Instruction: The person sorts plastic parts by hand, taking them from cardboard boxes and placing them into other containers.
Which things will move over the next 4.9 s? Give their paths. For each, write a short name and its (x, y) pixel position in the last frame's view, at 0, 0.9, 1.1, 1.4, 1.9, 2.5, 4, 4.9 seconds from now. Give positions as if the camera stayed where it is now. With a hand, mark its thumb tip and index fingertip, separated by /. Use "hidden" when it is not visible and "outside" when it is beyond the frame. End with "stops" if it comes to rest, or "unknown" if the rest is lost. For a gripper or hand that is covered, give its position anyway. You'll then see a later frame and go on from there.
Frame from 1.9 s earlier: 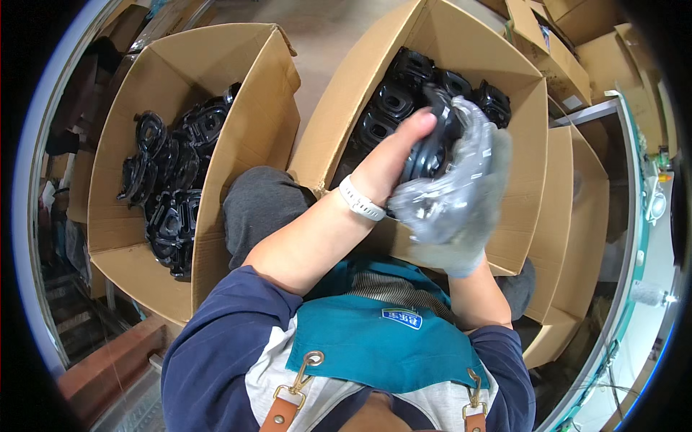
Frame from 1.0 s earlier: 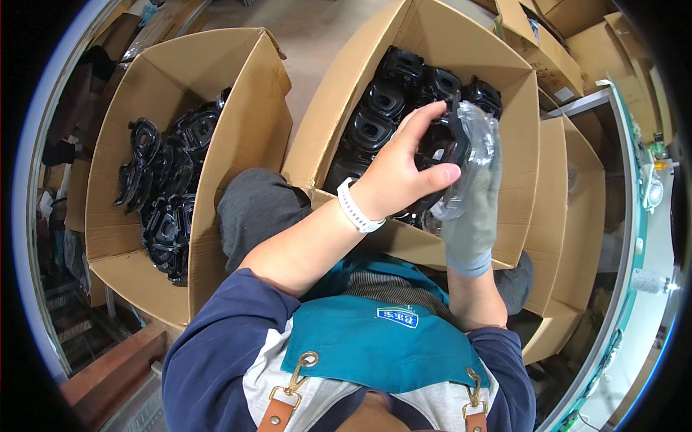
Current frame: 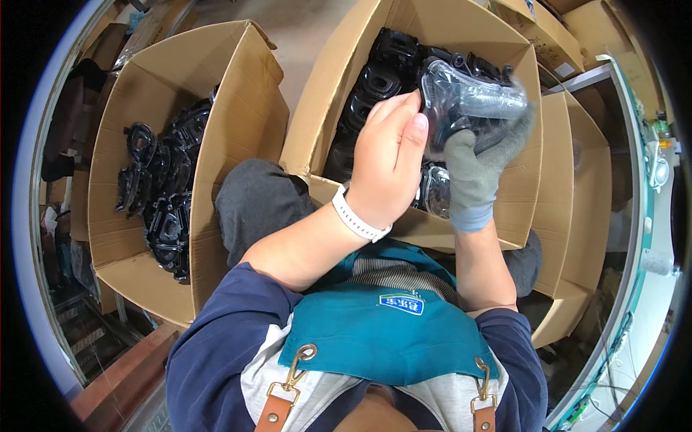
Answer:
clear plastic lamp lens: (474, 106) (399, 116) (416, 142) (406, 145) (413, 149) (400, 152) hidden hidden
black plastic lamp housing: (467, 113) (410, 111) (422, 125) (417, 126) (419, 132) (409, 139) hidden hidden
clear plastic lamp lens: (436, 189) (436, 189) (436, 189) (436, 189) (436, 189) hidden (570, 148) (548, 182)
black plastic lamp housing: hidden (397, 181) (397, 181) (397, 181) (397, 181) (397, 181) (397, 181) (427, 174)
left hand: (423, 118)/(429, 108) (343, 67)/(379, 63) (346, 78)/(370, 95) (347, 81)/(373, 99) (341, 79)/(369, 102) (318, 79)/(357, 97) (413, 165)/(410, 152) (427, 168)/(429, 150)
right hand: (460, 120)/(506, 91) (455, 145)/(448, 132) (478, 139)/(470, 115) (464, 149)/(464, 127) (462, 160)/(467, 129) (434, 179)/(462, 144) (590, 150)/(560, 122) (583, 195)/(576, 153)

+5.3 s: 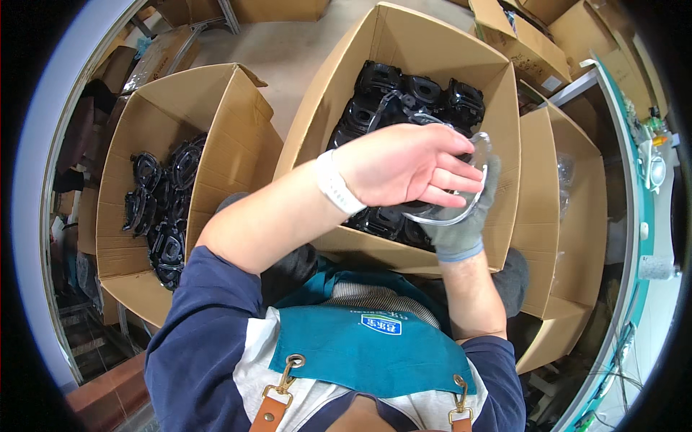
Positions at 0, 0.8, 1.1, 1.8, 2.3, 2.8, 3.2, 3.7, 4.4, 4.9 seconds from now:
clear plastic lamp lens: (460, 189) (417, 162) (418, 165) (414, 164) (384, 146) (366, 139) (367, 138) (364, 140) (368, 175) (361, 192)
black plastic lamp housing: (402, 121) (382, 146) (378, 152) (392, 166) (378, 150) (365, 139) (368, 138) (364, 137) (361, 162) (359, 180)
left hand: (461, 142)/(476, 151) (415, 185)/(407, 123) (413, 173)/(403, 125) (399, 140)/(406, 127) (335, 123)/(369, 113) (332, 104)/(370, 93) (326, 105)/(360, 94) (307, 100)/(344, 85) (312, 114)/(343, 134) (292, 132)/(334, 142)
right hand: (478, 163)/(453, 142) (408, 187)/(451, 121) (415, 171)/(444, 116) (446, 154)/(416, 134) (377, 174)/(433, 134) (393, 170)/(395, 169) (410, 183)/(412, 163) (390, 184)/(406, 158) (428, 184)/(424, 161) (367, 225)/(392, 188)

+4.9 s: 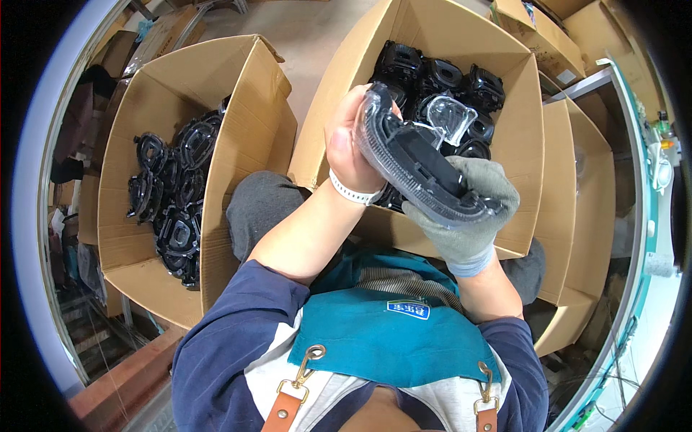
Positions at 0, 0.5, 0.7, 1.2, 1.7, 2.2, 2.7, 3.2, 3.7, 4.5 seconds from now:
clear plastic lamp lens: (416, 173) (401, 126) (401, 125) (410, 144) (399, 178) (149, 138) hidden hidden hidden hidden
black plastic lamp housing: (426, 160) (406, 126) (411, 128) (418, 133) (417, 171) (150, 143) hidden hidden hidden hidden
clear plastic lamp lens: (426, 134) (426, 134) (426, 134) (426, 134) (426, 134) (426, 134) (421, 146) (618, 178) (614, 186) (635, 199)
left hand: (345, 103)/(384, 118) (354, 82)/(396, 92) (375, 90)/(395, 117) (314, 81)/(372, 96) (337, 154)/(374, 123) (125, 169)/(131, 142) (266, 117)/(263, 94) (529, 175)/(524, 153) (471, 174)/(448, 169) (520, 126)/(525, 126)
right hand: (411, 208)/(444, 170) (398, 197)/(448, 137) (407, 192)/(434, 160) (423, 219)/(514, 133) (406, 208)/(440, 179) (436, 157)/(452, 132) (417, 161)/(416, 156) (567, 170)/(558, 134) (613, 193)/(590, 148) (583, 170)/(558, 137)

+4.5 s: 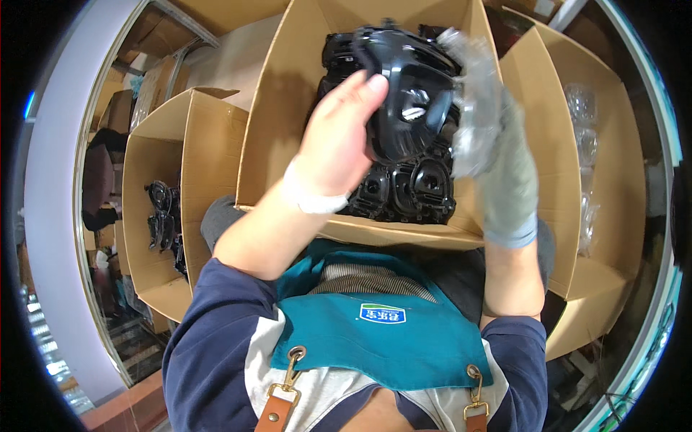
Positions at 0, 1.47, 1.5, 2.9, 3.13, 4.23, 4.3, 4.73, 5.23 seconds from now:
clear plastic lamp lens: (474, 103) (158, 185) (157, 186) (231, 151) (212, 154) (176, 198) (175, 201) (149, 182) hidden
black plastic lamp housing: (408, 95) (280, 151) (280, 152) (310, 133) (292, 126) (278, 149) (278, 153) (150, 185) hidden
clear plastic lamp lens: (393, 93) (393, 93) (393, 93) (393, 93) (393, 93) (393, 93) (393, 93) (390, 96) (383, 114)
left hand: (385, 80)/(408, 75) (268, 137)/(288, 97) (266, 138)/(290, 98) (260, 120)/(289, 105) (240, 112)/(263, 93) (218, 141)/(259, 134) (211, 144)/(253, 135) (131, 204)/(140, 185) (199, 142)/(204, 126)
right hand: (519, 100)/(477, 67) (260, 191)/(317, 85) (261, 194)/(317, 86) (307, 156)/(326, 98) (324, 155)/(319, 117) (334, 162)/(330, 144) (329, 167)/(324, 150) (402, 105)/(418, 79) (375, 136)/(378, 129)

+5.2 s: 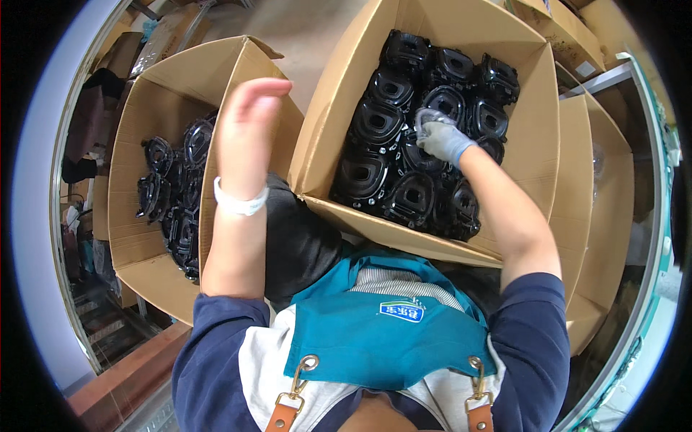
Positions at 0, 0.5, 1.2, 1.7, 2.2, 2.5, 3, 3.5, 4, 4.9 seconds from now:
clear plastic lamp lens: (432, 125) (530, 130) (585, 175) (555, 170) (534, 182) (521, 181) (510, 179) (548, 170) (494, 147) (487, 198)
black plastic lamp housing: (412, 198) (412, 198) (412, 198) (505, 167) (540, 195) (542, 197) (534, 197) (574, 196) (531, 161) (522, 193)
left hand: (272, 104)/(277, 86) (497, 167)/(494, 153) (430, 201)/(443, 197) (490, 121)/(501, 128) (538, 184)/(523, 129) (536, 213)/(518, 133) (535, 191)/(517, 131) (523, 184)/(522, 149) (448, 101)/(518, 101) (445, 133)/(467, 150)
right hand: (422, 145)/(424, 138) (533, 147)/(554, 114) (593, 193)/(598, 141) (559, 193)/(583, 147) (544, 221)/(548, 154) (538, 225)/(544, 152) (564, 184)/(538, 133) (563, 203)/(593, 163) (525, 217)/(532, 183) (546, 203)/(537, 184)

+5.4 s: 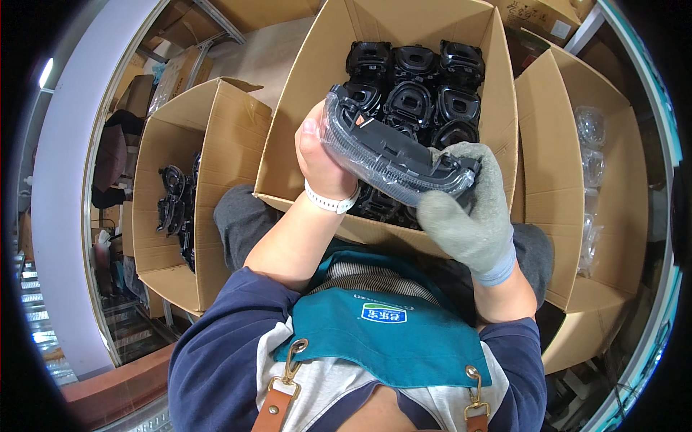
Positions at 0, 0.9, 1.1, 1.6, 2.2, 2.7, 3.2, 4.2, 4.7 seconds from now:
clear plastic lamp lens: (391, 162) (292, 140) (291, 143) (167, 149) hidden hidden hidden hidden hidden
black plastic lamp housing: (398, 146) (305, 137) (302, 141) (170, 154) hidden hidden hidden hidden hidden
left hand: (302, 115)/(347, 120) (272, 123)/(287, 136) (269, 128)/(284, 142) (163, 179)/(165, 152) (204, 204)/(205, 209) (205, 213)/(213, 220) (198, 196)/(188, 208) (199, 186)/(205, 182) (336, 235)/(344, 206)
right hand: (417, 201)/(440, 163) (408, 201)/(413, 155) (389, 234)/(399, 205) (392, 230)/(404, 208) (397, 228)/(408, 214) (412, 230)/(420, 217) (418, 231)/(427, 219) (402, 239)/(411, 216) (418, 229)/(424, 203)

